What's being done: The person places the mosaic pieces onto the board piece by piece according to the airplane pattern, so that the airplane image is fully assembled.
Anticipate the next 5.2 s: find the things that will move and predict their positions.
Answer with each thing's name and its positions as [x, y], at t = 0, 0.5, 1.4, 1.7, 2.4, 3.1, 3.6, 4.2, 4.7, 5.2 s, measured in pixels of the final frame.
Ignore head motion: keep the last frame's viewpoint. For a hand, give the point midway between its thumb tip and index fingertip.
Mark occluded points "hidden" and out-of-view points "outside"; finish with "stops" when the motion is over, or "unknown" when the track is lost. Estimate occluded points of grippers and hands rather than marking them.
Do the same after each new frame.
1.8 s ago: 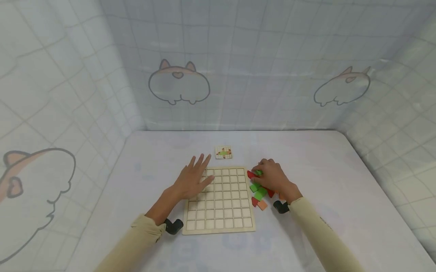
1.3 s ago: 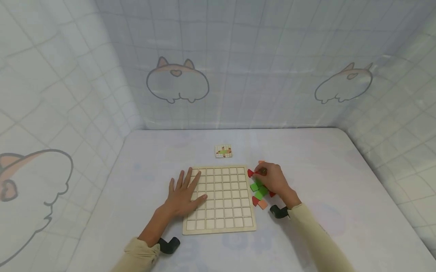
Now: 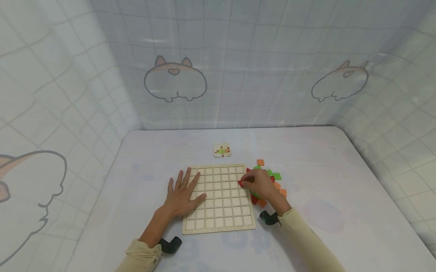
orange square tile: hidden hidden hidden hidden hidden [263, 177] [260, 180] [245, 194] stops
right hand: [235, 184] [236, 185] [235, 186] [235, 186] [246, 184] [256, 179] [254, 185] [240, 197] [240, 198] [244, 175]

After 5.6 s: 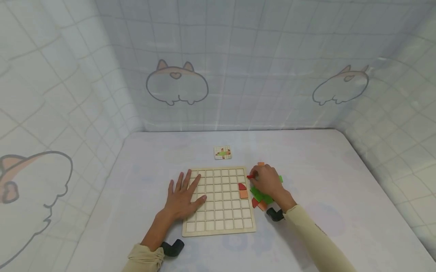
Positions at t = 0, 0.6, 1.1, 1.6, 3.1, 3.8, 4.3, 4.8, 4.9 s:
red quarter-circle tile: [251, 177] [250, 202] [246, 203] stops
orange square tile: [280, 188] [280, 188] [280, 188] [280, 188] hidden [277, 191] [242, 194] [234, 193] [234, 194]
right hand: [245, 178] [245, 202] [240, 205] [241, 203] [269, 197] [269, 194] [235, 196] [227, 198] [228, 199]

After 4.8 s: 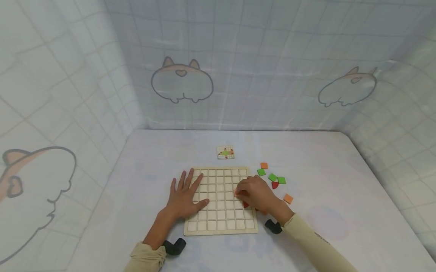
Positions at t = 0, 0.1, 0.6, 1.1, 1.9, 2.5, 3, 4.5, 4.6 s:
orange square tile: [288, 199] [288, 199] [288, 199] [285, 197] [280, 193] [239, 202] stops
right hand: [230, 198] [230, 199] [239, 201] [271, 202] [272, 199] [233, 206] [234, 210] [254, 207] [253, 206]

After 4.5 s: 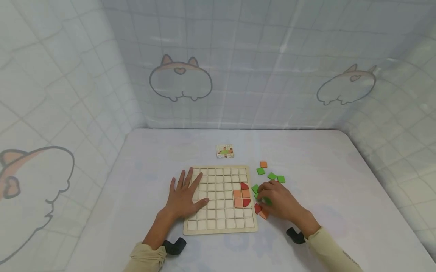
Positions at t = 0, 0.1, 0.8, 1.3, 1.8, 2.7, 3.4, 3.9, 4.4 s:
green square tile: [260, 199] [259, 198] [258, 199] [251, 192] [229, 193] stops
right hand: [254, 206] [253, 205] [254, 204] [248, 196] [226, 196] [224, 197] [257, 177] stops

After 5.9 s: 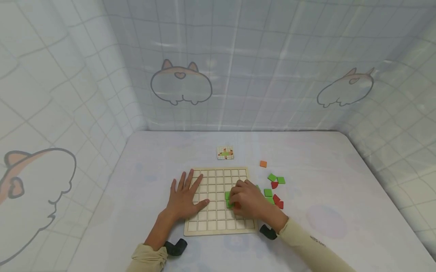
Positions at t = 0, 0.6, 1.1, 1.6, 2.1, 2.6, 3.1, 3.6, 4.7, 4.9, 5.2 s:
red quarter-circle tile: [274, 184] [274, 184] [274, 184] [274, 184] [274, 184] [274, 184] [272, 187] [265, 184] [221, 179] stops
green square tile: [268, 193] [268, 193] [268, 193] [270, 196] [272, 200] stops
right hand: [226, 208] [225, 210] [229, 209] [251, 202] [261, 204] [270, 190] [266, 190] [254, 187] [213, 179] [213, 181] [217, 180]

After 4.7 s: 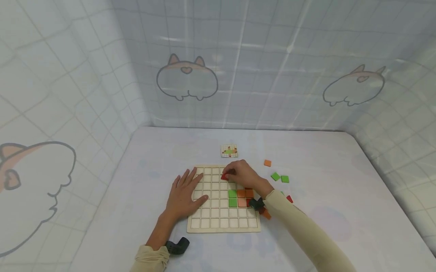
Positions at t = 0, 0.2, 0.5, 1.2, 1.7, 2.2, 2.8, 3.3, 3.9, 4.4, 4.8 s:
orange square tile: [267, 163] [267, 163] [267, 163] [267, 162] [249, 167] [222, 185] stops
green square tile: [260, 188] [260, 188] [260, 188] [260, 188] [260, 188] hidden hidden [259, 186] [261, 189] [238, 188] [225, 193]
right hand: [217, 177] [217, 179] [221, 177] [261, 164] [243, 171] [219, 190] [224, 188] [246, 188] [255, 192] [233, 192] [219, 197]

